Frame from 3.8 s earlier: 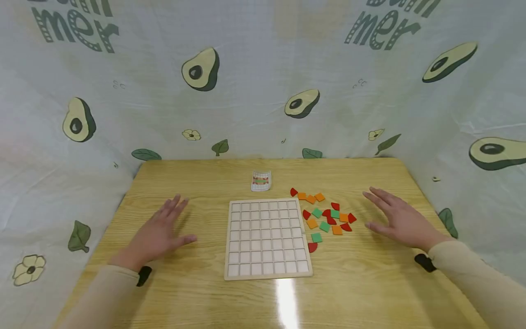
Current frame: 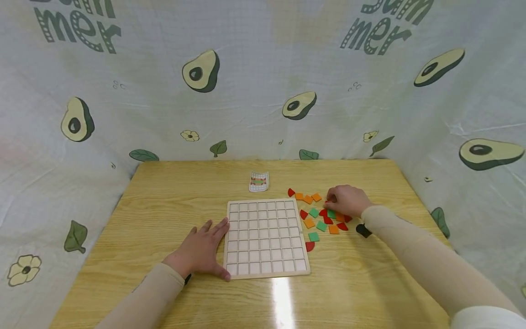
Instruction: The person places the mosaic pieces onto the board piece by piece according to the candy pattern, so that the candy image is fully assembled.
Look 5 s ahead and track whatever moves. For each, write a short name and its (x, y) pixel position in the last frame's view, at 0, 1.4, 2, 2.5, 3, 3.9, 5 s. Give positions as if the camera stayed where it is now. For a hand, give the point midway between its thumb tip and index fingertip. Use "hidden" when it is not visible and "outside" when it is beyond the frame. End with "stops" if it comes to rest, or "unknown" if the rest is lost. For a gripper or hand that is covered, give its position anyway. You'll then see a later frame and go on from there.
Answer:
red quarter-circle tile: (327, 205) (300, 193) (237, 220) (233, 224) stops
right hand: (330, 207) (300, 198) (234, 226) (232, 228) (233, 227) (313, 213) (307, 216)

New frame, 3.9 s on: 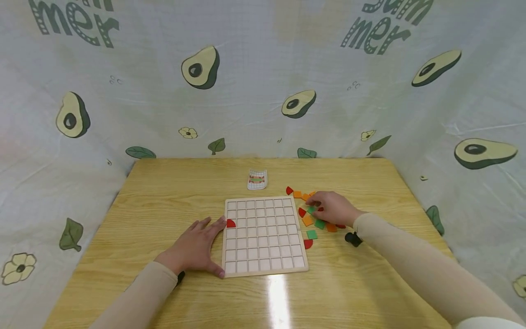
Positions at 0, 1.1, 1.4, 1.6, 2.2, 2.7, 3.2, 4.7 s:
red quarter-circle tile: (302, 212) (303, 211) (302, 209) (292, 207) (245, 221) stops
right hand: (311, 211) (306, 214) (304, 212) (294, 210) (246, 223) (241, 226) (250, 222) (344, 218)

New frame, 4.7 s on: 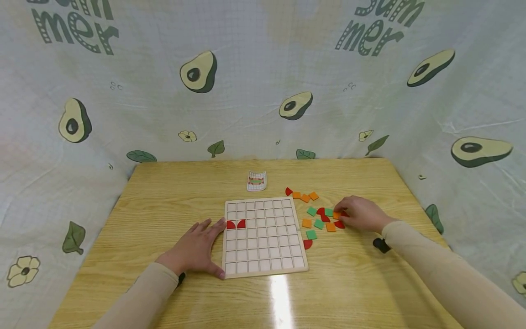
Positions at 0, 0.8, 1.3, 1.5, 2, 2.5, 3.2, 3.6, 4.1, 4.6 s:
orange square tile: (337, 215) (337, 212) (321, 208) (292, 209) (250, 223) stops
right hand: (342, 218) (341, 215) (323, 211) (294, 213) (251, 225) (250, 225) (285, 208) (318, 195) (317, 199) (321, 199)

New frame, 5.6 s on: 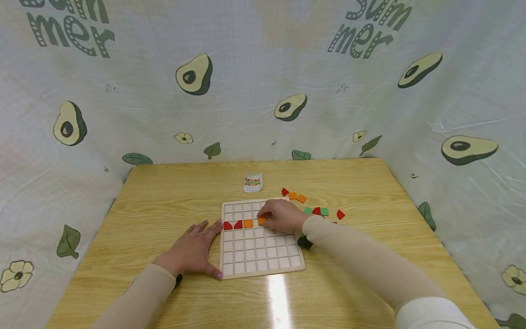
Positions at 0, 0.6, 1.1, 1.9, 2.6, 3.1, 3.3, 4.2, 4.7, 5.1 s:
red quarter-circle tile: (340, 215) (340, 215) (340, 215) (340, 214) (339, 213) (337, 210) (337, 212) (338, 212) (335, 209) (292, 210)
right hand: (262, 223) (256, 225) (256, 225) (337, 213) (341, 216) (340, 213) (342, 212) (340, 217) (337, 213) (293, 215)

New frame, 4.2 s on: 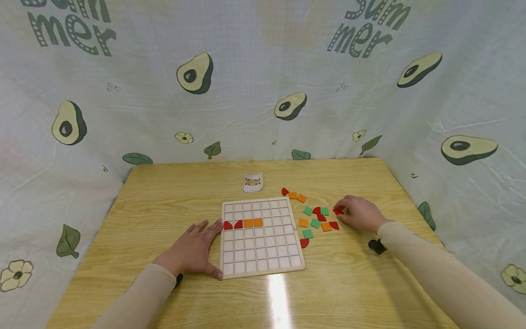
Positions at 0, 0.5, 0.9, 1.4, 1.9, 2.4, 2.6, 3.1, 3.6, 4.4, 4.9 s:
red quarter-circle tile: (338, 211) (335, 208) (293, 210) (269, 218) (267, 220) stops
right hand: (340, 216) (337, 213) (294, 214) (268, 223) (267, 225) (292, 212) (315, 210) (321, 212) stops

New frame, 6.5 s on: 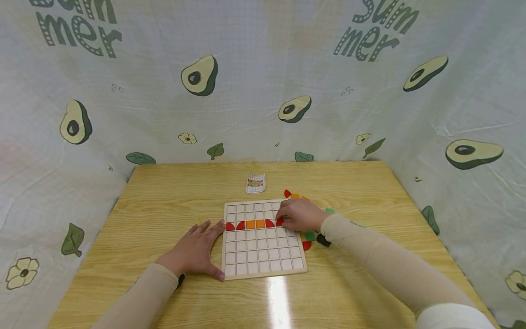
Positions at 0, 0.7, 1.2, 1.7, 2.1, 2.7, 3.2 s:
orange square tile: (329, 229) (329, 229) (329, 229) (329, 229) (329, 229) (327, 226) (288, 219)
right hand: (281, 225) (281, 226) (304, 214) (334, 231) (332, 234) (331, 229) (290, 222)

